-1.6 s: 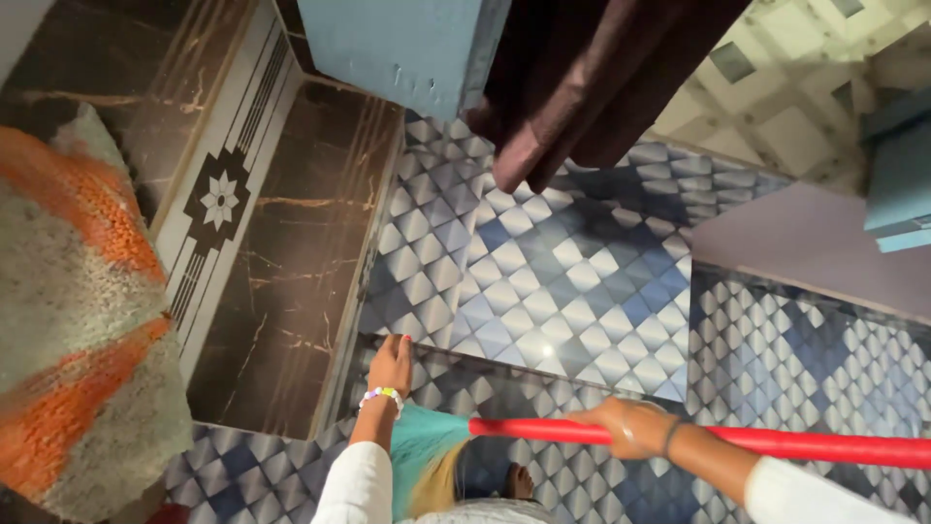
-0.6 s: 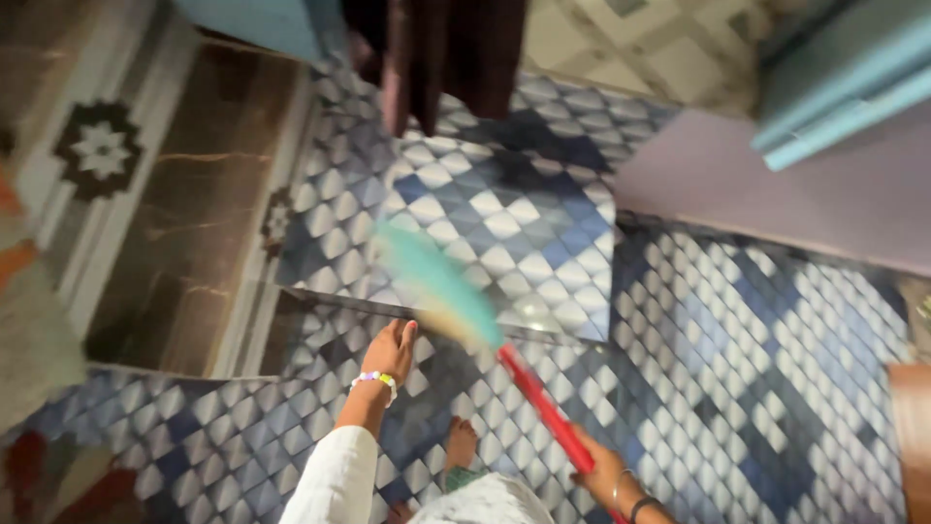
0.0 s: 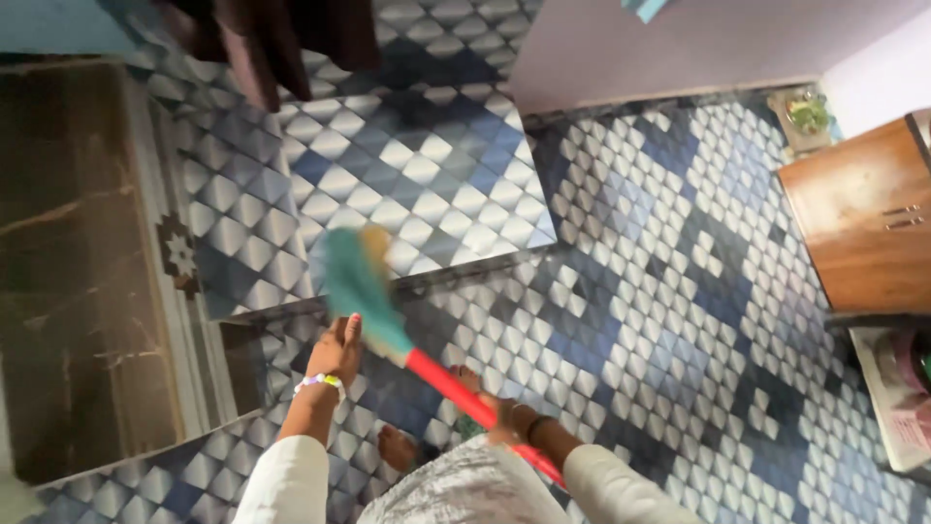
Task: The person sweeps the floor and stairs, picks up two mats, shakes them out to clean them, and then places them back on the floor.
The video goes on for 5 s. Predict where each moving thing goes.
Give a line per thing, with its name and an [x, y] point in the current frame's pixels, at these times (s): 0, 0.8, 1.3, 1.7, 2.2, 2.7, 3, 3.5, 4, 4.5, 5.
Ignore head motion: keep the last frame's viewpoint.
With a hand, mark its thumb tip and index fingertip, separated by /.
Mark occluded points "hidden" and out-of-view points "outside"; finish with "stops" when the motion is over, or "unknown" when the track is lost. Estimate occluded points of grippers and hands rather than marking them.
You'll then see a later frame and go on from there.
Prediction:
red-handled broom with teal and yellow bristles: [439, 378] [414, 208] [469, 379] [445, 350] [372, 230] [222, 262] [91, 316] stops
left hand: [356, 314]/[351, 322] [302, 341]/[295, 349] [303, 336]/[307, 346] [296, 327]/[296, 338] [170, 378]/[185, 383] [64, 464]/[31, 456] outside outside outside outside outside/[161, 517]
right hand: [490, 426]/[482, 403] [442, 253]/[434, 232] [538, 351]/[501, 348] [516, 368]/[501, 354] [403, 324]/[409, 314] [182, 334]/[206, 304] [170, 397]/[167, 353] [103, 418]/[104, 388] outside outside [264, 442]/[247, 368]

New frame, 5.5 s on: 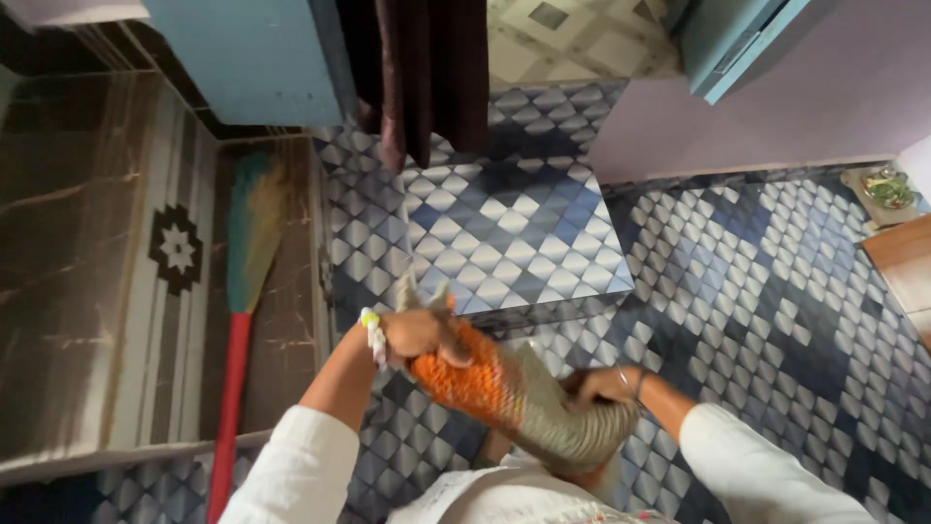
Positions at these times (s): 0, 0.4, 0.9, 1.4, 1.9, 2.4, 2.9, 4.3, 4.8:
orange and beige flower-shaped mat: [524, 400] [488, 306] [472, 162] [477, 189] [480, 197] [480, 197] [491, 212] [477, 209] [477, 209]
left hand: [469, 370]/[464, 356] [425, 295]/[427, 286] [463, 200]/[458, 179] [467, 297]/[461, 275] [479, 323]/[470, 316] [473, 332]/[465, 326] [487, 294]/[480, 284] [516, 304]/[500, 280] [471, 367]/[444, 340]
right hand: [574, 419]/[553, 413] [576, 350]/[574, 335] [555, 217]/[552, 203] [536, 303]/[535, 279] [546, 310]/[546, 302] [557, 330]/[553, 320] [547, 291]/[546, 283] [529, 295]/[522, 281] [474, 358]/[464, 353]

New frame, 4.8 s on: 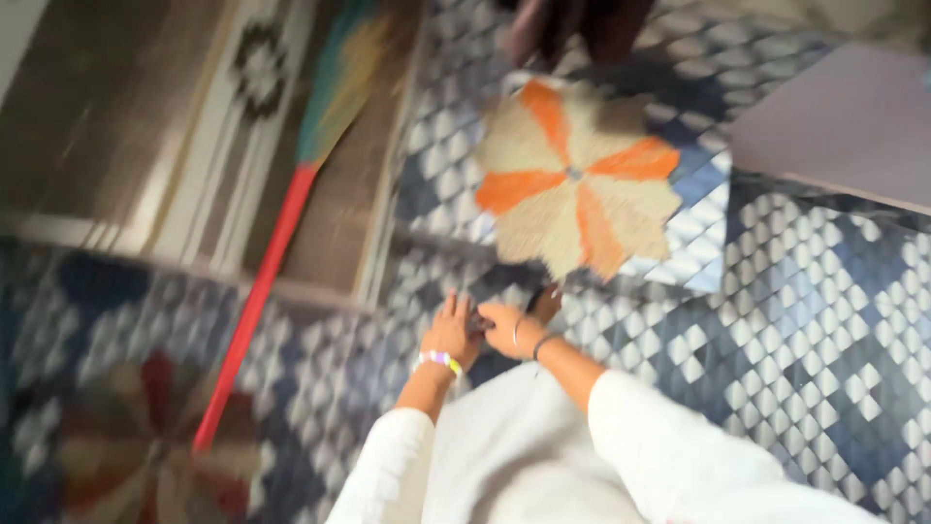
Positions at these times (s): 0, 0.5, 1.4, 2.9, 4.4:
red and beige multicolour flower-shaped mat: [157, 448] [157, 448] [157, 448] [211, 478] [545, 508]
left hand: [481, 339]/[468, 299] [376, 467]/[350, 434] outside/[127, 500] [245, 494]/[211, 470] outside
right hand: [488, 330]/[481, 320] [441, 403]/[434, 384] [218, 482]/[217, 460] [261, 466]/[250, 454] outside

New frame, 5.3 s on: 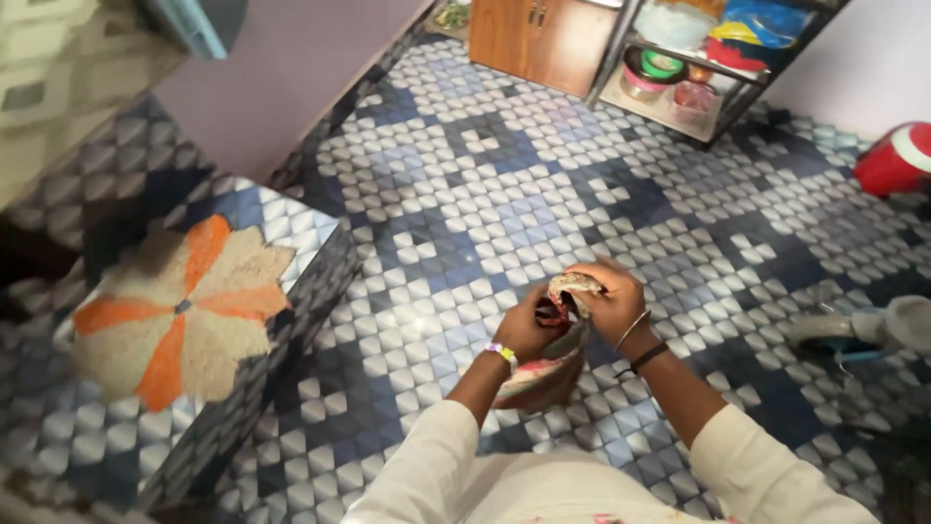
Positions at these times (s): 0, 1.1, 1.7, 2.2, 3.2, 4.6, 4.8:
red and beige multicolour flower-shaped mat: [550, 342] [592, 281] [560, 102] [589, 299] [580, 305] [653, 98] [625, 136]
left hand: [560, 325]/[547, 284] [602, 230]/[603, 217] [517, 155]/[523, 125] [489, 274]/[495, 265] [507, 292]/[506, 283] [553, 60]/[548, 57] [586, 185]/[587, 168]
right hand: [570, 284]/[569, 267] [609, 279]/[604, 250] [604, 173]/[600, 172] [601, 236]/[597, 233] [588, 230]/[584, 232] [700, 115]/[682, 96] [667, 188]/[664, 169]

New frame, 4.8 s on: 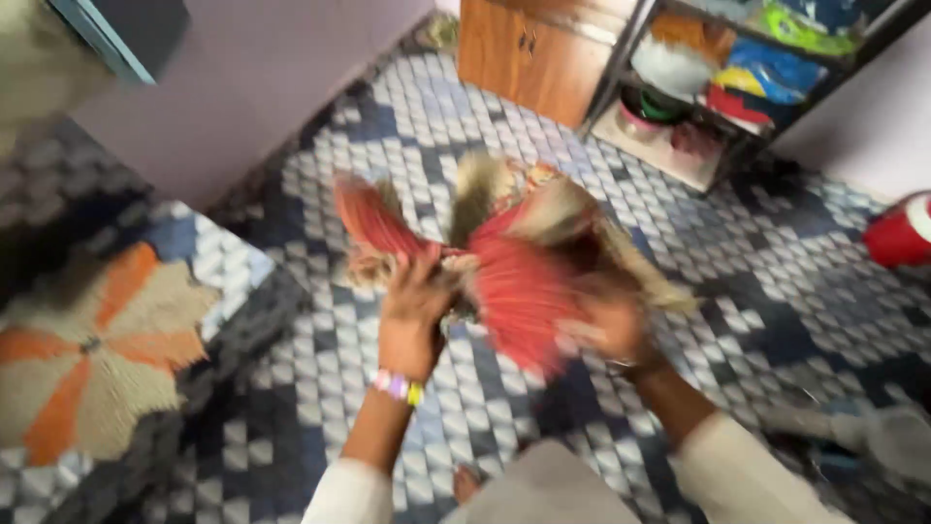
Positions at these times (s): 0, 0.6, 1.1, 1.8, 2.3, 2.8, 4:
red and beige multicolour flower-shaped mat: [502, 262] [504, 404] [481, 308] [542, 207] [483, 385] [490, 336] [501, 295]
left hand: [450, 314]/[454, 293] [483, 376]/[464, 316] [513, 280]/[493, 268] [370, 260]/[380, 233] [407, 326]/[404, 301] [494, 306]/[492, 284] [399, 224]/[393, 203]
right hand: [575, 312]/[576, 286] [540, 310]/[527, 299] [514, 365]/[523, 311] [581, 226]/[576, 217] [528, 270]/[521, 261] [498, 310]/[504, 267] [578, 233]/[571, 217]

